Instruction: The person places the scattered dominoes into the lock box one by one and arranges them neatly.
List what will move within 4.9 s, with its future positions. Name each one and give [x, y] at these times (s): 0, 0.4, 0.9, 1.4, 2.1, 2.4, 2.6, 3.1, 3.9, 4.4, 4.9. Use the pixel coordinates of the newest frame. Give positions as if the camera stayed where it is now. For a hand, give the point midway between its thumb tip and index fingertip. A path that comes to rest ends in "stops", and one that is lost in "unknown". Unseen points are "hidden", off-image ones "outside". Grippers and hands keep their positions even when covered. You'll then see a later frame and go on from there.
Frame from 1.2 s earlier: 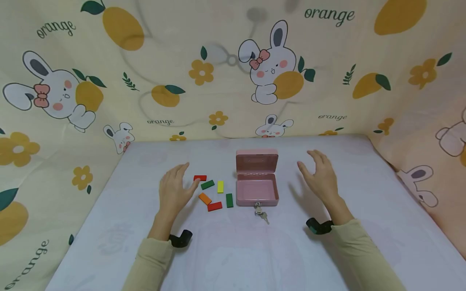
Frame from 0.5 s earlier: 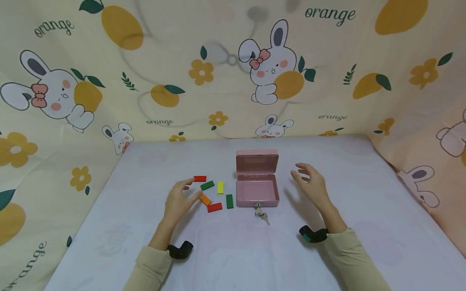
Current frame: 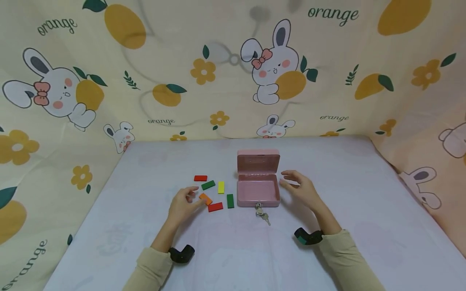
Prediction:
orange domino: [205, 199] [205, 199] [205, 199] [206, 199] [203, 196] [203, 196] [203, 195] [205, 192] [219, 187] [230, 186] [241, 186]
left hand: [206, 195] [208, 197] [209, 199] [209, 199] [207, 196] [206, 197] [206, 197] [207, 193] [223, 188] [232, 186] [244, 187]
right hand: [285, 177] [279, 183] stops

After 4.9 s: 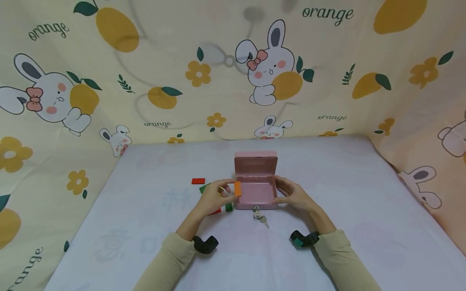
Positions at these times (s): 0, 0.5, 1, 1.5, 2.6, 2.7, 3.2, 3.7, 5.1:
orange domino: [238, 188] [246, 189] [253, 189] [259, 189] [267, 190] stops
left hand: [241, 189] [249, 190] [256, 190] [262, 190] [270, 192] stops

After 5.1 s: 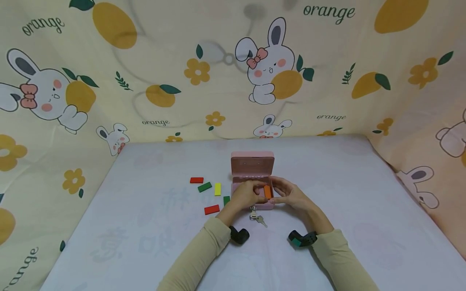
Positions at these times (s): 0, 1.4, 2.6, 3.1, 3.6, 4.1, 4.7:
left hand: [271, 192] [270, 187] [250, 195] [240, 199] [233, 203] stops

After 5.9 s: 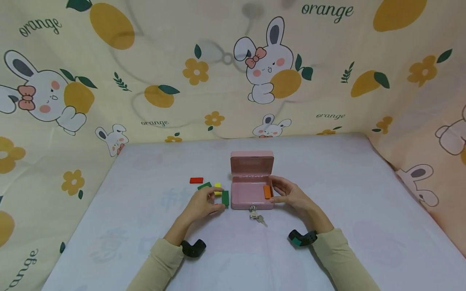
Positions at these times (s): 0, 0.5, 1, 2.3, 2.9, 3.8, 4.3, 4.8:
green domino: [225, 199] [228, 194] [234, 190] [253, 188] [260, 188] [262, 189] stops
left hand: [229, 199] [232, 194] [238, 191] [256, 188] [263, 189] stops

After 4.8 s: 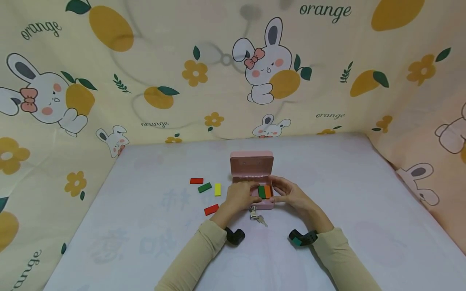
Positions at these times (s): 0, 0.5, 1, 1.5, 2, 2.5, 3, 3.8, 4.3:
left hand: [265, 191] [265, 191] [265, 190] [262, 190] [254, 187] [244, 185] [234, 184] [224, 189] [222, 191]

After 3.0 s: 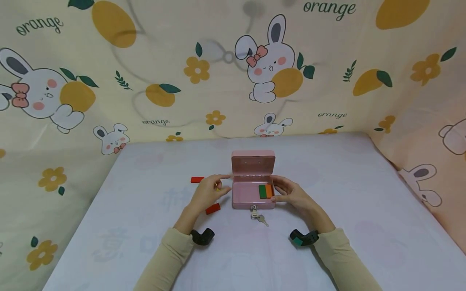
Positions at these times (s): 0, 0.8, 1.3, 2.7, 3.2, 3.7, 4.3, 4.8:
yellow domino: [218, 187] [218, 187] [219, 188] [220, 188] [222, 187] [226, 186] [229, 185] [235, 185]
left hand: [235, 183] [225, 188] [223, 190] [224, 189] [226, 188] [229, 187] [233, 186] [239, 187]

